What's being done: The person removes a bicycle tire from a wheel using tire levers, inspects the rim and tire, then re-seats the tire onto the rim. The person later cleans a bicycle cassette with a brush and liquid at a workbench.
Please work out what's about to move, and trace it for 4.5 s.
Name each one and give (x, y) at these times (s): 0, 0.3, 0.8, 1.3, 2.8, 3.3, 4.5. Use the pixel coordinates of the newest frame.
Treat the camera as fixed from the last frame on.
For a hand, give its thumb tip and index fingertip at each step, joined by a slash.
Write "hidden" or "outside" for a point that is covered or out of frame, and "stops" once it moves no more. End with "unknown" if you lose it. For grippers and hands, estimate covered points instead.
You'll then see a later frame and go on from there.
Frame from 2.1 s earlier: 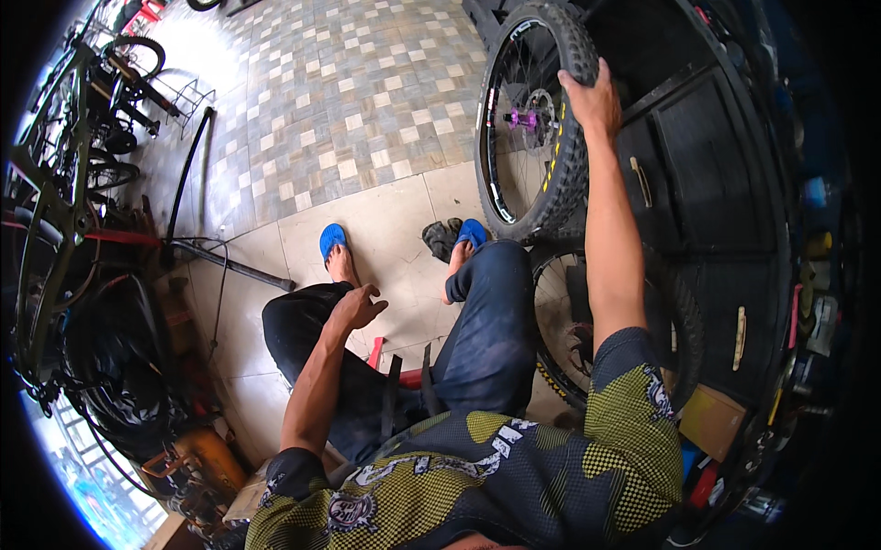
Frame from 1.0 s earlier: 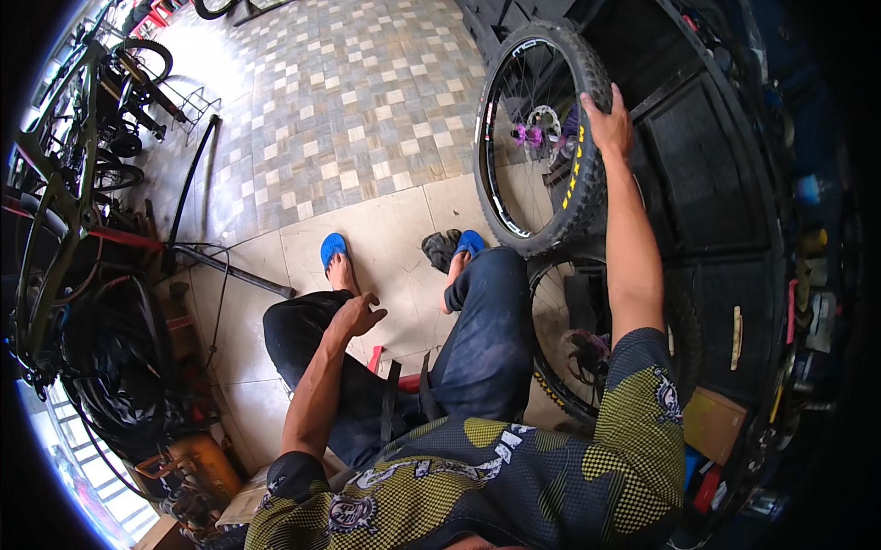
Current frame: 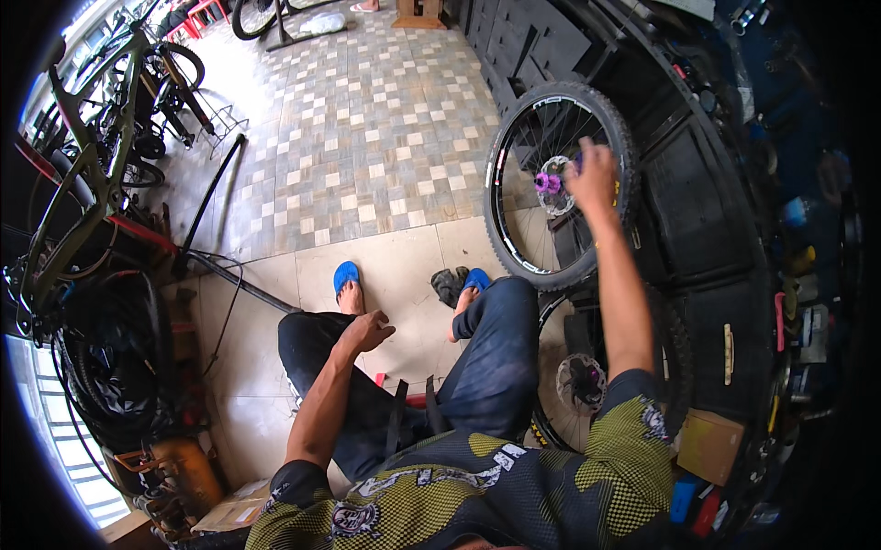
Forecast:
left hand: (393, 329)/(383, 321) (386, 323)/(379, 315) (389, 339)/(380, 328) (388, 342)/(379, 329) (388, 344)/(379, 332) (384, 347)/(375, 335) (374, 309)/(364, 311)
right hand: (571, 165)/(582, 142) (460, 241)/(465, 221) (439, 267)/(441, 255) (434, 276)/(436, 269) (434, 286)/(435, 284) (431, 290)/(432, 287) (522, 263)/(528, 258)

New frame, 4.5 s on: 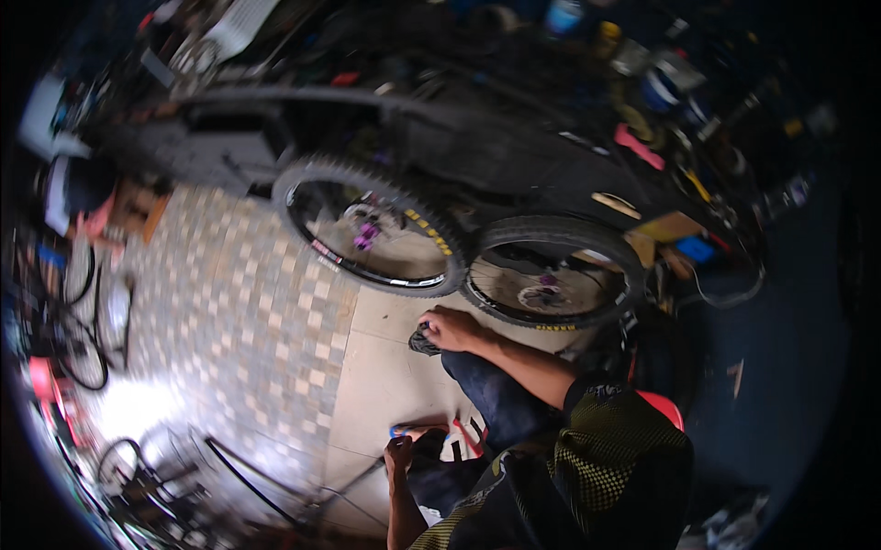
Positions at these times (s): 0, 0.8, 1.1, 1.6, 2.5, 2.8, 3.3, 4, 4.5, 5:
bicycle wheel with purple hub and Maxxis tire: (372, 228) (368, 231) (371, 230) (346, 251) (267, 249) (278, 238) stops
bicycle wheel with knobby black tire and disc rotor: (551, 272) (555, 277) (554, 288) (526, 314) (379, 222) (393, 217) stops
dark grey rag: hidden (459, 31) (459, 31) (459, 31) (459, 31) (459, 31) (457, 44) (654, 94) (469, 39) (465, 45)
left hand: (406, 434)/(404, 437) (389, 188)/(376, 209) (385, 193)/(381, 202) (326, 225)/(335, 218) (252, 234)/(254, 235) (279, 217)/(279, 226) (358, 41)/(342, 9) outside (435, 54)/(432, 39) (449, 200)/(439, 189)
right hand: (426, 332)/(423, 320) (569, 262)/(578, 228) (569, 277)/(570, 255) (523, 322)/(526, 286) (410, 229)/(411, 195) (417, 160)/(418, 149) (485, 50)/(491, 49) (680, 85)/(671, 92) (495, 64)/(504, 49) (645, 133)/(648, 122)

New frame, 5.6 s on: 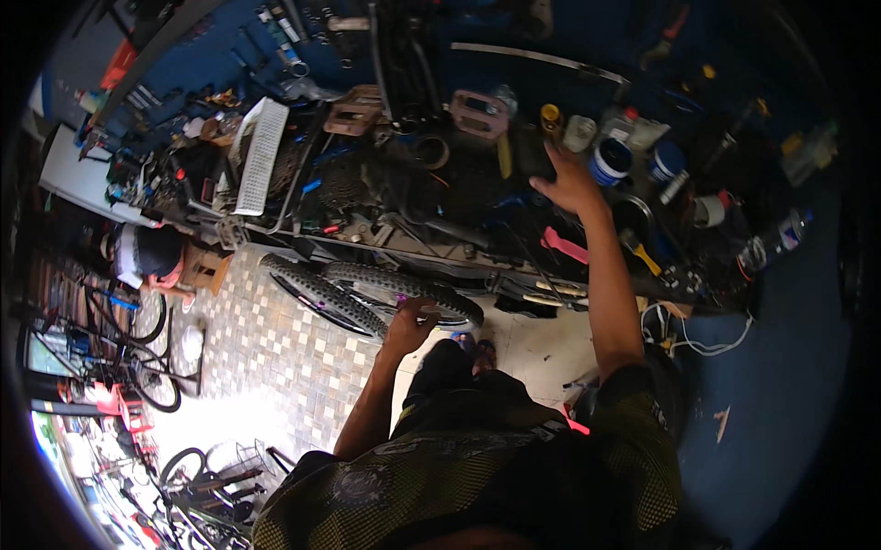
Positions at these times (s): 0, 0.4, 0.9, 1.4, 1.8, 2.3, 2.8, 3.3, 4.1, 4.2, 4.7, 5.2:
dirty bicycle cassette: (344, 183) (344, 183) (337, 181) (373, 239) (580, 226) (618, 213) (628, 196) (623, 225) (625, 236) (626, 232) (628, 228) (607, 250)
left hand: (436, 316)/(431, 302) (345, 216)/(343, 214) (317, 182)/(318, 179) (337, 274)/(333, 264) (533, 262)/(521, 250) (572, 234)/(568, 220) (588, 233)/(577, 217) (587, 269)/(570, 257) (584, 287)/(572, 278) (585, 282)/(572, 274) (590, 272)/(578, 266) (569, 297)/(560, 294)
right hand: (537, 180)/(549, 140) (566, 264)/(572, 241) (614, 310)/(621, 297) (666, 292)/(670, 277) (646, 259)/(641, 238) (653, 240)/(651, 233) (672, 214)/(667, 203) (667, 239)/(662, 226) (668, 241)/(658, 232) (668, 239)/(658, 229) (668, 238)/(660, 228) (648, 252)/(639, 242)

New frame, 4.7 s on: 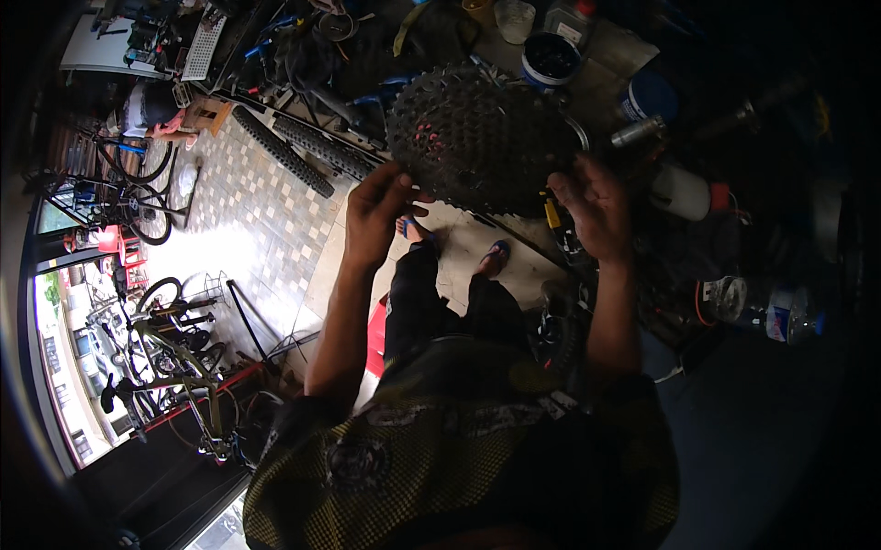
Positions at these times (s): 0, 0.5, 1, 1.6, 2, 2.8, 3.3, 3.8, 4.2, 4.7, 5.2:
dirty bicycle cassette: (475, 139) (442, 158) (403, 174) (423, 150) (440, 152) (447, 151) (460, 132) (462, 133) (504, 141) (529, 164) (513, 131)
left hand: (405, 177)/(411, 166) (382, 197)/(390, 192) (365, 213)/(374, 208) (375, 194)/(383, 184) (393, 181)/(398, 173) (384, 177)/(390, 168) (406, 159)/(415, 123) (413, 179)/(441, 167) (426, 190)/(393, 102) (433, 167)/(446, 153) (416, 147)/(473, 116)
right hand: (554, 181)/(552, 163) (514, 186)/(511, 167) (469, 195)/(465, 171) (496, 176)/(497, 152) (506, 196)/(510, 168) (512, 191)/(513, 181) (528, 175)/(531, 164) (520, 166)/(525, 139) (555, 184)/(559, 157) (579, 211)/(592, 184) (574, 167)/(569, 143)

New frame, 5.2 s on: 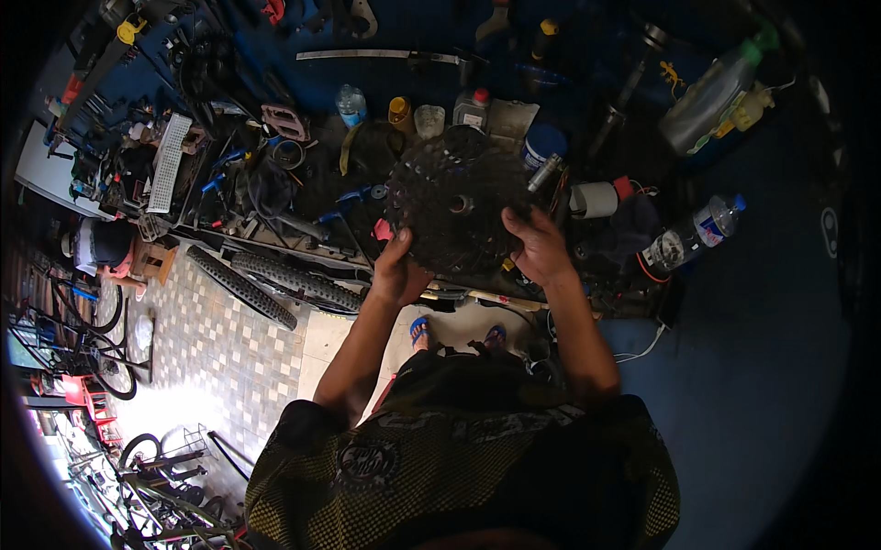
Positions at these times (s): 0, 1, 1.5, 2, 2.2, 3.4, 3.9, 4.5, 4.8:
dirty bicycle cassette: (460, 202) (413, 219) (422, 220) (354, 220) (357, 221) (374, 215) (375, 219) (363, 222) (390, 203)
yellow-handled paintbrush: (508, 263) (508, 206) (510, 223) (497, 241) (494, 241) (470, 272) stops
left hand: (402, 228)/(430, 199) (386, 231)/(392, 218) (401, 229)/(406, 217) (328, 234)/(334, 225) (330, 238)/(336, 229) (353, 231)/(363, 221) (356, 242)/(356, 221) (329, 275)/(332, 274) (429, 362)/(430, 363)
right hand: (508, 212)/(497, 200) (519, 196)/(521, 191) (521, 217)/(523, 214) (480, 279)/(482, 265) (463, 280)/(468, 272) (566, 322)/(569, 317) (544, 352)/(546, 346) (523, 383)/(525, 383) (509, 378)/(509, 379)

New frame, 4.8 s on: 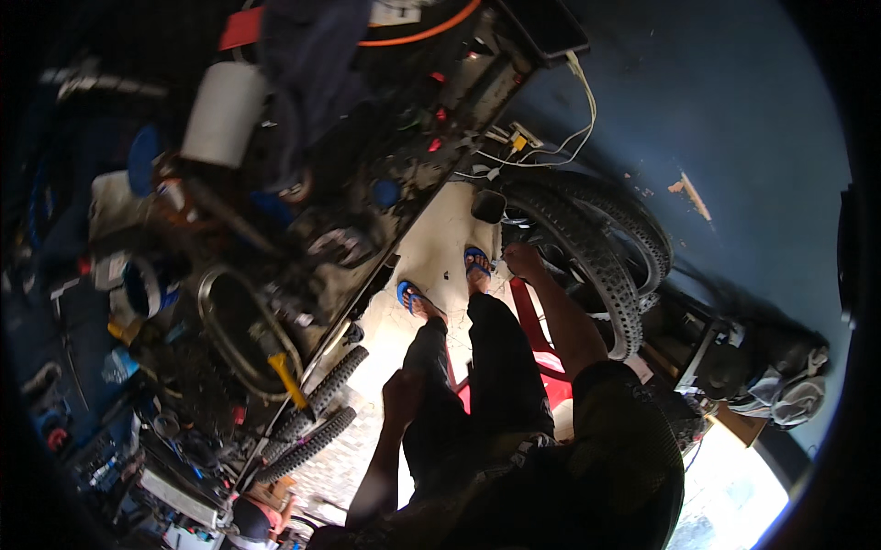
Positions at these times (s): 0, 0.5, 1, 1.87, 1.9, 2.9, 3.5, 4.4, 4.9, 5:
small dark square container: (487, 206) (486, 208) (428, 247) (430, 327) (433, 332) (412, 467) (255, 464) (251, 447) stops
large grimy clear plastic bottle: hidden hidden (482, 207) (481, 253) (484, 261) hidden hidden (264, 382) (299, 340) (304, 336)
left hand: (413, 377)/(417, 373) (474, 205)/(466, 203) (417, 252)/(414, 251) (415, 316)/(412, 312) (417, 318)/(415, 314) (401, 443)/(397, 447) (228, 443)/(228, 447) (233, 440)/(234, 440) (240, 439)/(241, 439) (241, 439)/(242, 439)
right hand: (502, 256)/(504, 254) (482, 239)/(495, 223) (478, 219)/(495, 211) (492, 276)/(502, 249) (499, 286)/(508, 256) unknown

